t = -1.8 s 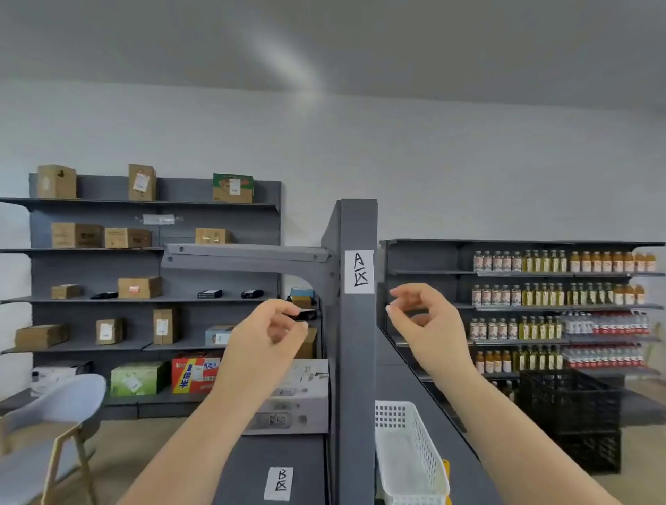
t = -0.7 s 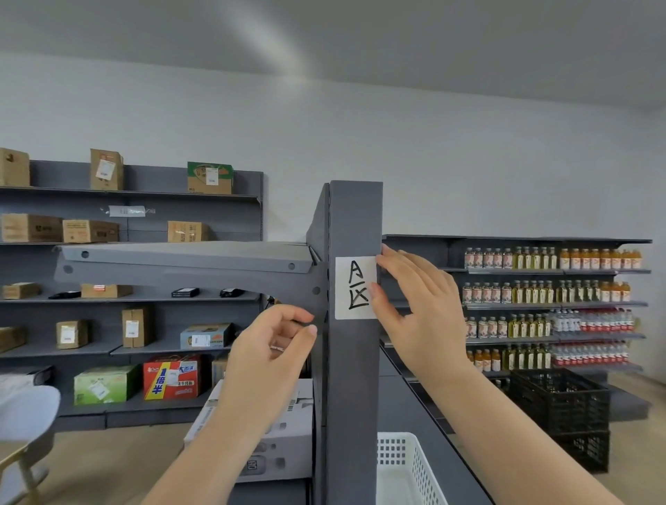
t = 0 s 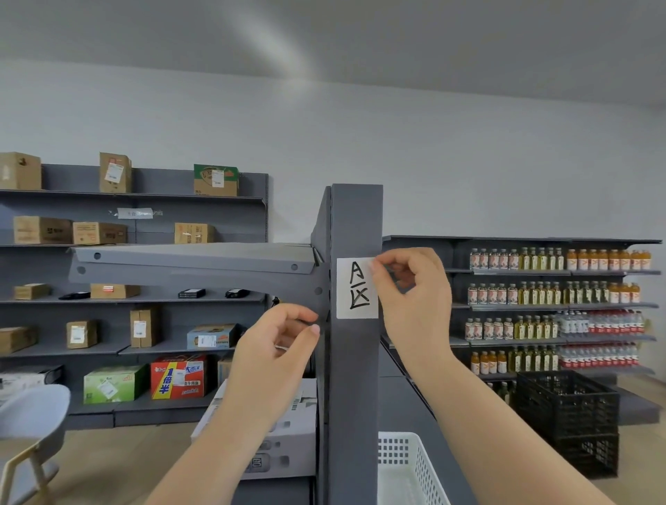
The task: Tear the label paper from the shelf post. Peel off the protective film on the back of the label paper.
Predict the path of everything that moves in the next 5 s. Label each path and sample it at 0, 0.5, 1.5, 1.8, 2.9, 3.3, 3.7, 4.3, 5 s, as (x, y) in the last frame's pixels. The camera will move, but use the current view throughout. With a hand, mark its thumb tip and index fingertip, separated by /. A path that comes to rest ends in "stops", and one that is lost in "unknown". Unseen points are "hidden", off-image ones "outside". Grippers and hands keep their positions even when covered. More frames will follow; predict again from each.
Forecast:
white paper label marked A区: (357, 288) (358, 289) (450, 436) (463, 458) (463, 466) (463, 473) (460, 474) (459, 473) outside
left hand: (313, 327)/(318, 320) (306, 333)/(313, 323) (439, 403)/(479, 449) (460, 451)/(481, 463) (461, 448)/(473, 474) (458, 450)/(469, 462) (458, 460)/(473, 472) (453, 476)/(458, 476) outside
right hand: (372, 261)/(376, 260) (384, 259)/(378, 268) (469, 428)/(469, 433) (486, 443)/(480, 410) (461, 490)/(466, 479) (465, 480)/(460, 451) (465, 473)/(466, 471) (465, 481)/(461, 472) outside

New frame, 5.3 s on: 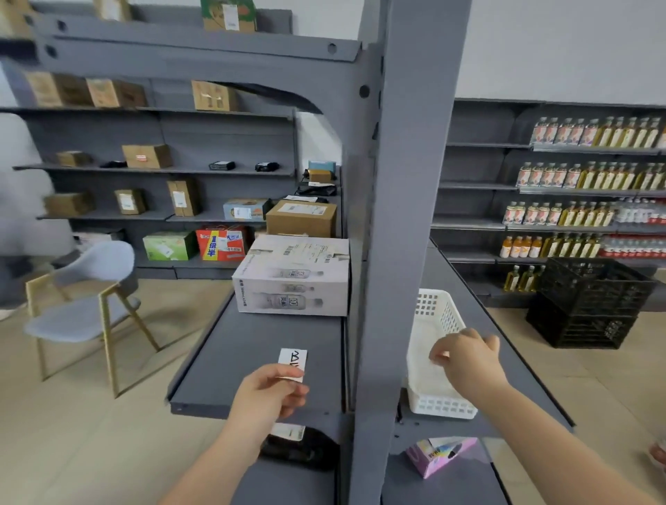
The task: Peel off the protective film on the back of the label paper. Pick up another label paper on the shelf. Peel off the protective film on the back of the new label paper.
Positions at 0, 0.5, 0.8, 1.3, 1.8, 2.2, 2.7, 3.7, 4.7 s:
white paper label marked B区: (292, 361) (292, 361) (292, 361) (281, 380) (274, 378) (273, 321) (359, 264) (425, 262) (422, 275)
left hand: (287, 392)/(300, 382) (250, 387)/(262, 368) (241, 389)/(250, 369) (249, 400)/(255, 418) (271, 387)/(278, 394) (252, 351)/(262, 355) (326, 297)/(342, 297) (435, 215)/(445, 225) (438, 231)/(436, 222)
right hand: (451, 355)/(430, 356) (395, 392)/(407, 394) (312, 415)/(305, 393) (275, 420)/(273, 399) (290, 395)/(277, 386) (272, 359)/(261, 341) (371, 240)/(379, 213) (470, 219)/(458, 237) (466, 251)/(457, 259)

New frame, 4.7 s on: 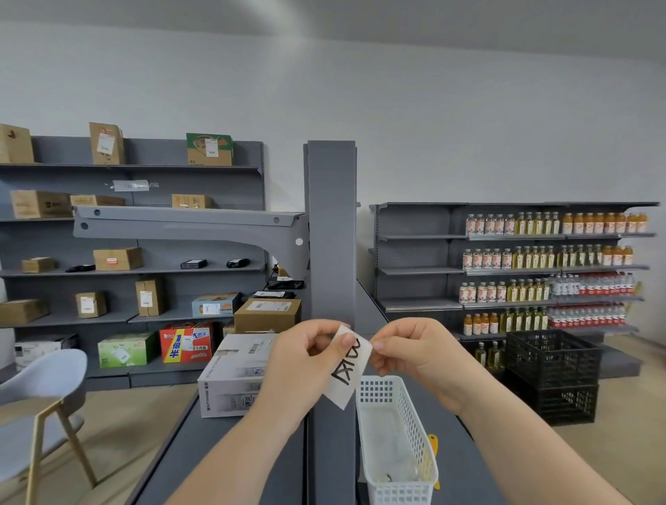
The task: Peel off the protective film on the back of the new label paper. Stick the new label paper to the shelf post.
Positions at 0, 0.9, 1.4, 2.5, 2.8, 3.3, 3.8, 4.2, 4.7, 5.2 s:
white paper label marked B区: (348, 367) (354, 339) (357, 336) (348, 339) (352, 341) (352, 354) (350, 347) (341, 264) (339, 234) (335, 238)
left hand: (351, 333)/(349, 327) (367, 352)/(365, 350) (358, 349)/(365, 343) (324, 325)/(330, 326) (327, 327)/(332, 328) (338, 315)/(343, 333) (339, 309)/(345, 323) (333, 259)/(333, 276) (328, 248)/(332, 261) (327, 247)/(326, 263)
right hand: (372, 346)/(364, 353) (366, 353)/(361, 355) (361, 347)/(357, 351) (418, 407)/(428, 413) (395, 439)/(403, 444) (380, 330)/(378, 349) (345, 322)/(347, 335) (354, 255)/(347, 256) (351, 225)/(347, 226) (350, 233)/(351, 224)

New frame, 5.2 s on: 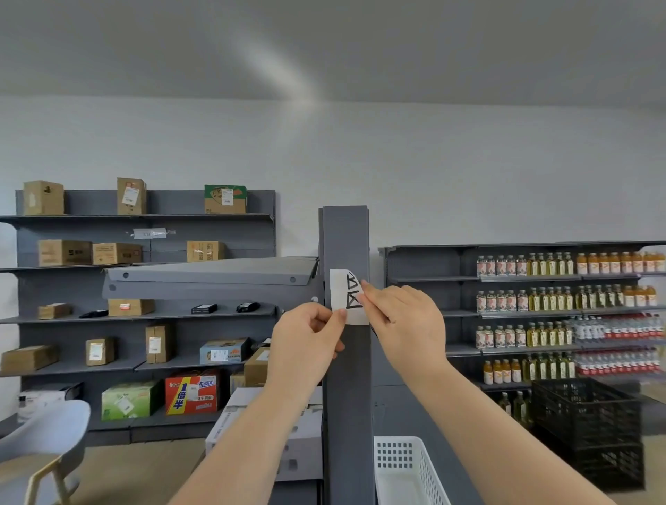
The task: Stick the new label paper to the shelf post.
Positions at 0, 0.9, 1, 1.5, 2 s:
left hand: (342, 305)/(342, 322) (359, 306)/(351, 263) (359, 308)/(349, 258) (352, 319)/(333, 257) (353, 365)/(330, 301)
right hand: (365, 292)/(365, 283) (367, 298)/(361, 266) (364, 296)/(358, 266) (379, 305)/(375, 263) (368, 343)/(366, 297)

